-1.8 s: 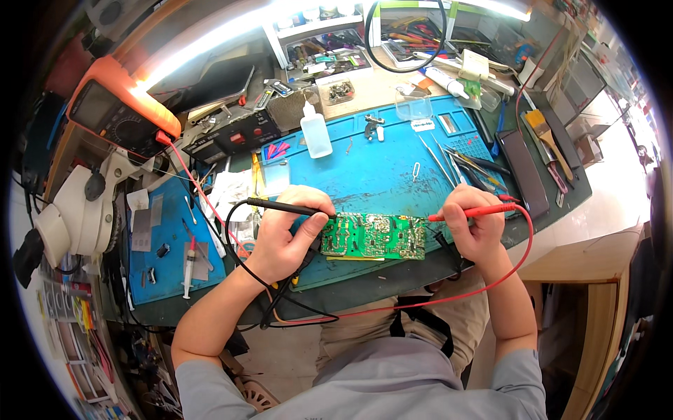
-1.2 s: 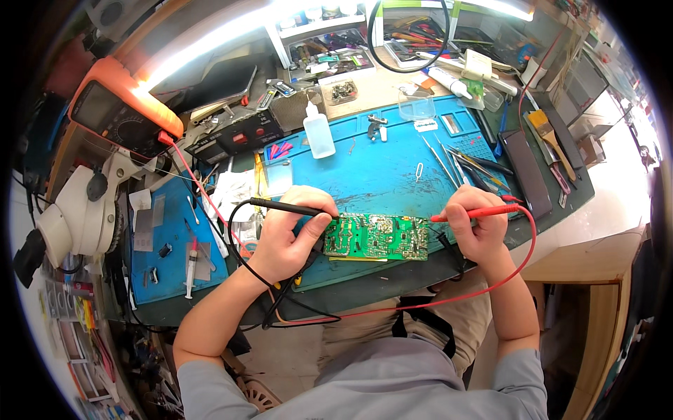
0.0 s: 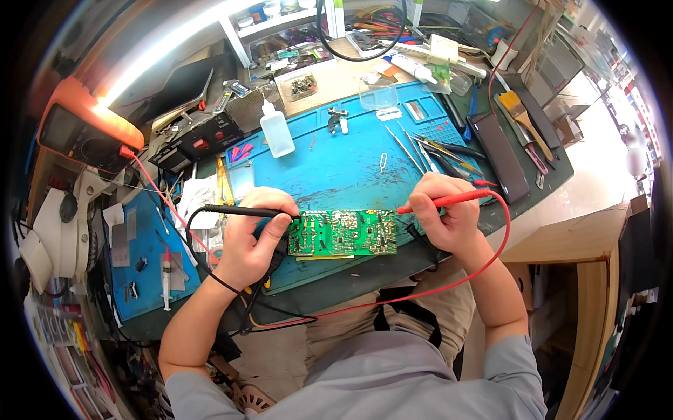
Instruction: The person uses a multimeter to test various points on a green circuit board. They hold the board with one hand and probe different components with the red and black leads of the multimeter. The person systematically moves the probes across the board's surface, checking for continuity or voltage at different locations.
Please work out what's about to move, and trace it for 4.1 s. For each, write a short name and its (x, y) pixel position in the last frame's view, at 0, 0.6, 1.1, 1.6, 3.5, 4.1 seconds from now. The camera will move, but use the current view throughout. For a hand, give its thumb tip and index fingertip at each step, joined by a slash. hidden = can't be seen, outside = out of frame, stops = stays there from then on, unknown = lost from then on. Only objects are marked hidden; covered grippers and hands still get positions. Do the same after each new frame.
black multimeter probe: (247, 211) (244, 217) (237, 261) (309, 318) (343, 303) (354, 301)
red multimeter probe: (443, 201) (443, 204) (443, 206) (442, 208) (445, 219) (440, 211)
left hand: (289, 216)/(290, 212) (287, 220)/(287, 215) (289, 253)/(288, 234) (342, 293)/(329, 281) (363, 268)/(360, 256) (366, 265)/(366, 250)
right hand: (408, 197)/(413, 203) (406, 201)/(414, 206) (402, 202)/(414, 207) (398, 204)/(411, 209) (398, 212)/(414, 214) (408, 205)/(418, 211)

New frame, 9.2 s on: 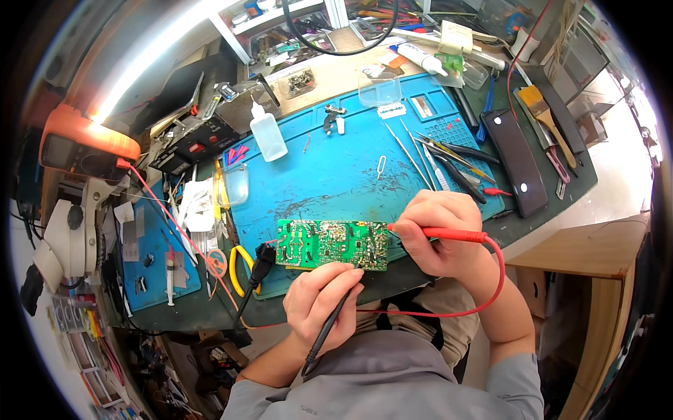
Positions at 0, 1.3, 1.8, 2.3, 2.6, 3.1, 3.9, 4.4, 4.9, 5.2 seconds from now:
black multimeter probe: (330, 321) (289, 330) (305, 327) (265, 263) (233, 212) (271, 179) (310, 167) (311, 169) (312, 169) (325, 168)
red multimeter probe: (437, 233) (442, 236) (444, 235) (442, 233) (439, 226) (443, 222) (443, 227) (441, 228) (439, 225) (445, 221)
left hand: (359, 281)/(357, 271) (320, 301)/(312, 290) (335, 292)/(327, 280) (317, 243)/(307, 238) (272, 210)/(267, 200) (302, 197)/(306, 192) (332, 199)/(338, 192) (336, 199)/(337, 196) (337, 202)/(344, 199) (347, 200)/(353, 197)
right hand: (390, 225)/(406, 229) (392, 227)/(405, 230) (395, 225)/(406, 228) (399, 222)/(405, 228) (393, 218)/(404, 222) (398, 215)/(408, 220) (389, 222)/(407, 227) (387, 223)/(406, 227) (398, 218)/(407, 225) (407, 212)/(416, 222)

